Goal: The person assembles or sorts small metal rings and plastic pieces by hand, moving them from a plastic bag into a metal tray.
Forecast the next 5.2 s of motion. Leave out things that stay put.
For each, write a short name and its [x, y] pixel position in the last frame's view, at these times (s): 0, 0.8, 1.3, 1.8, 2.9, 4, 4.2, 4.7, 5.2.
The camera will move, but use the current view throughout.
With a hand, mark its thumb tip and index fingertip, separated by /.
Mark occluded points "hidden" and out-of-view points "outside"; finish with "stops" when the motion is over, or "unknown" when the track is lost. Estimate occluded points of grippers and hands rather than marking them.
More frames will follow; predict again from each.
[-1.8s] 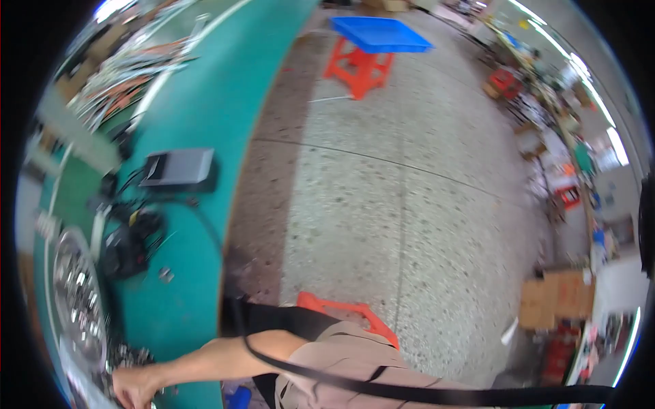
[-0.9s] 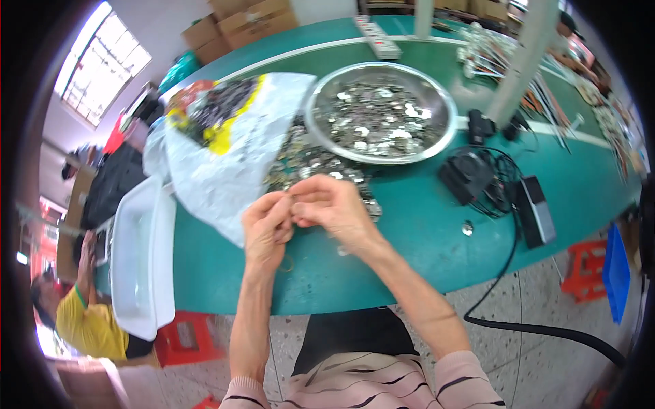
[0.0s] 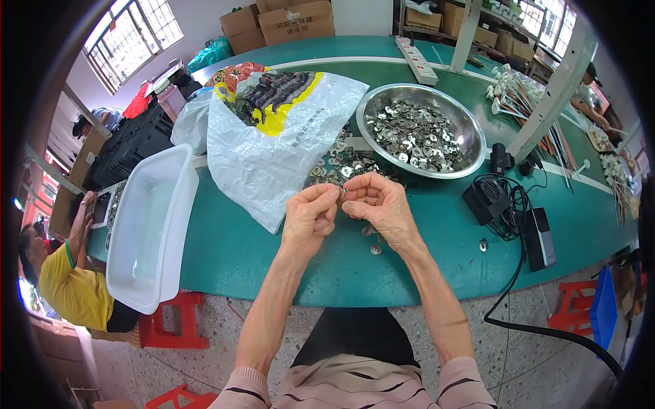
handful of small metal discs: hidden hidden hidden [323, 222] hidden hidden [326, 215] [328, 215] [311, 206]
left hand: [334, 190]/[339, 192] [338, 191]/[340, 198] [340, 193]/[342, 205] [339, 197]/[339, 208] [346, 199]/[347, 197] [342, 194]/[350, 191] [335, 191]/[345, 193] [325, 184]/[337, 188] [312, 180]/[323, 183]
right hand: [348, 202]/[348, 191] [352, 200]/[348, 190] [359, 201]/[352, 192] [357, 203]/[351, 193] [354, 200]/[352, 187] [355, 198]/[351, 186] [358, 198]/[354, 184] [343, 207]/[337, 197] [365, 216]/[367, 208]

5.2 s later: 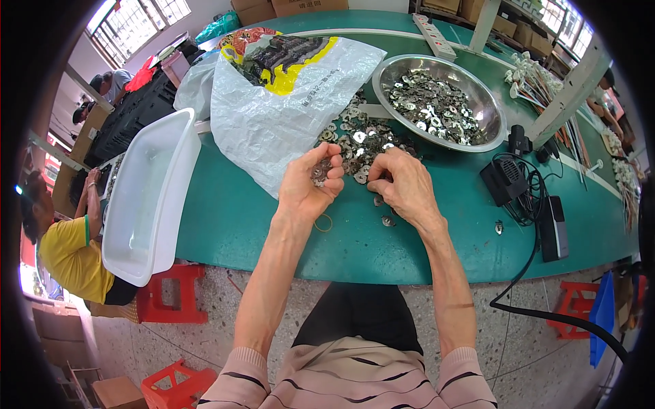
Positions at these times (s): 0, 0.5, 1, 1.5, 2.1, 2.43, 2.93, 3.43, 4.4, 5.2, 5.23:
handful of small metal discs: [320, 172] [333, 185] [336, 189] hidden hidden hidden hidden hidden hidden hidden hidden
left hand: [322, 144]/[334, 148] [351, 156]/[358, 159] [360, 161]/[362, 160] [360, 162]/[364, 156] [361, 167]/[368, 157] [362, 166]/[370, 155] [360, 168]/[369, 155] [358, 167]/[365, 155] [358, 162]/[363, 160] [352, 165]/[356, 162] [352, 164]/[356, 162]
right hand: [378, 186]/[380, 178] [377, 160]/[375, 157] [374, 161]/[371, 156] [375, 160]/[371, 155] [377, 159]/[374, 153] [379, 158]/[375, 153] [377, 157]/[372, 152] [375, 158]/[371, 152] [376, 154]/[372, 151] [365, 167]/[365, 153] [365, 167]/[366, 153]

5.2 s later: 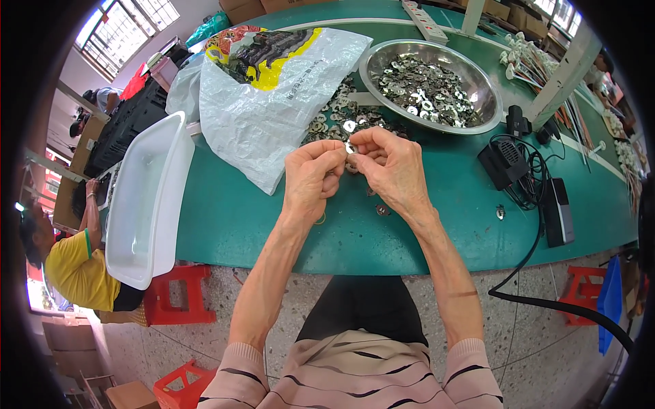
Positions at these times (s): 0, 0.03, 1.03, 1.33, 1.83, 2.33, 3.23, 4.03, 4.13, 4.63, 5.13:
left hand: [342, 154]/[346, 152] [342, 154]/[346, 151] [342, 154]/[344, 152] [341, 155]/[345, 151] [346, 151]/[347, 148] [334, 148]/[337, 146] [315, 133]/[328, 144] [316, 132]/[325, 138] [329, 137]/[337, 141] [346, 144]/[349, 148] [345, 143]/[346, 152]
right hand: [356, 156]/[355, 141] [356, 156]/[356, 142] [357, 156]/[355, 147] [352, 156]/[352, 146] [353, 146]/[356, 145] [360, 140]/[358, 139] [352, 155]/[349, 144] [370, 148]/[370, 148] [371, 142]/[370, 145] [362, 150]/[362, 149] [367, 147]/[368, 143]

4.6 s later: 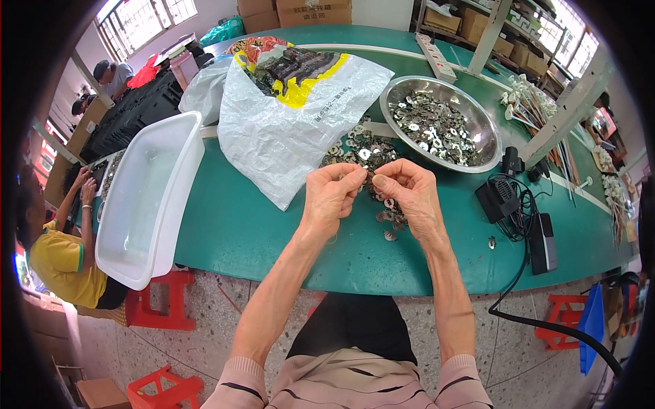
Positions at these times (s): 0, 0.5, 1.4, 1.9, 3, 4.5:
left hand: [363, 171]/[364, 175] [362, 170]/[362, 179] [364, 170]/[366, 179] [361, 176]/[362, 185] [359, 171]/[366, 185] [347, 161]/[359, 173]

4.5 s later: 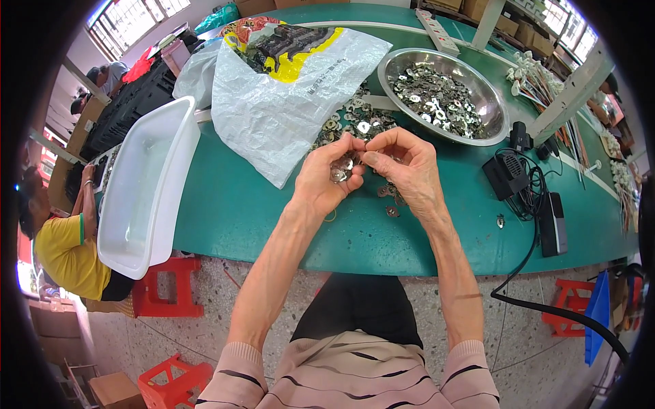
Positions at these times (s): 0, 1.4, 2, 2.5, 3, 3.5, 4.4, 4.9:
handful of small metal discs: [342, 169] [319, 158] hidden hidden hidden [347, 175] [330, 161] [328, 165]
left hand: [345, 134]/[358, 146] [320, 124]/[331, 133] [365, 142]/[371, 148] [362, 141]/[365, 144] [357, 139]/[361, 145] [346, 133]/[355, 144] [338, 127]/[346, 134] [345, 134]/[352, 138]
right hand: [369, 156]/[369, 148] [384, 170]/[385, 161] [376, 155]/[379, 150] [377, 154]/[377, 148] [382, 149]/[378, 140] [364, 158]/[361, 153] [369, 159]/[369, 154] [368, 147]/[370, 144]

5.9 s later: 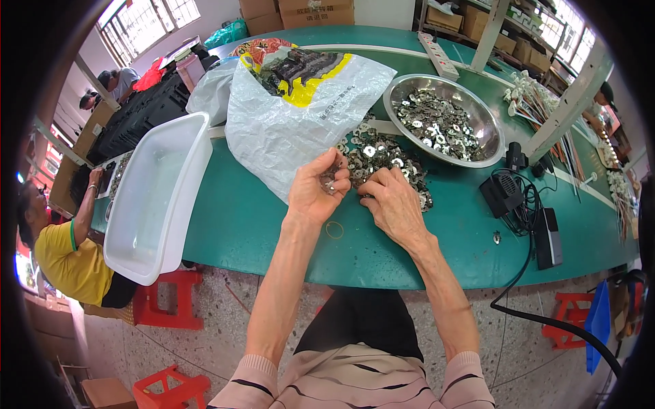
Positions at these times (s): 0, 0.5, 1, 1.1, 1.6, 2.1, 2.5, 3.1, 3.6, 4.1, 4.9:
handful of small metal discs: [331, 177] [333, 183] [350, 196] [351, 197] [338, 187] [326, 178] [327, 179] [330, 178] [341, 193] stops
left hand: [329, 149]/[336, 155] [338, 152]/[342, 160] [372, 171]/[374, 175] [373, 174]/[375, 175] [376, 178]/[374, 174] [326, 150]/[333, 153] [323, 149]/[330, 153] [328, 152]/[337, 154] [353, 161]/[361, 162] [354, 160]/[357, 167] [352, 159]/[356, 166]
right hand: [368, 203]/[368, 193] [381, 175]/[375, 176] [382, 174]/[380, 170] [381, 176]/[381, 172] [378, 182]/[382, 176] [364, 190]/[364, 179] [359, 197]/[362, 191] [373, 184]/[376, 184] [383, 168]/[378, 175] [377, 180]/[377, 178] [379, 181]/[378, 178]

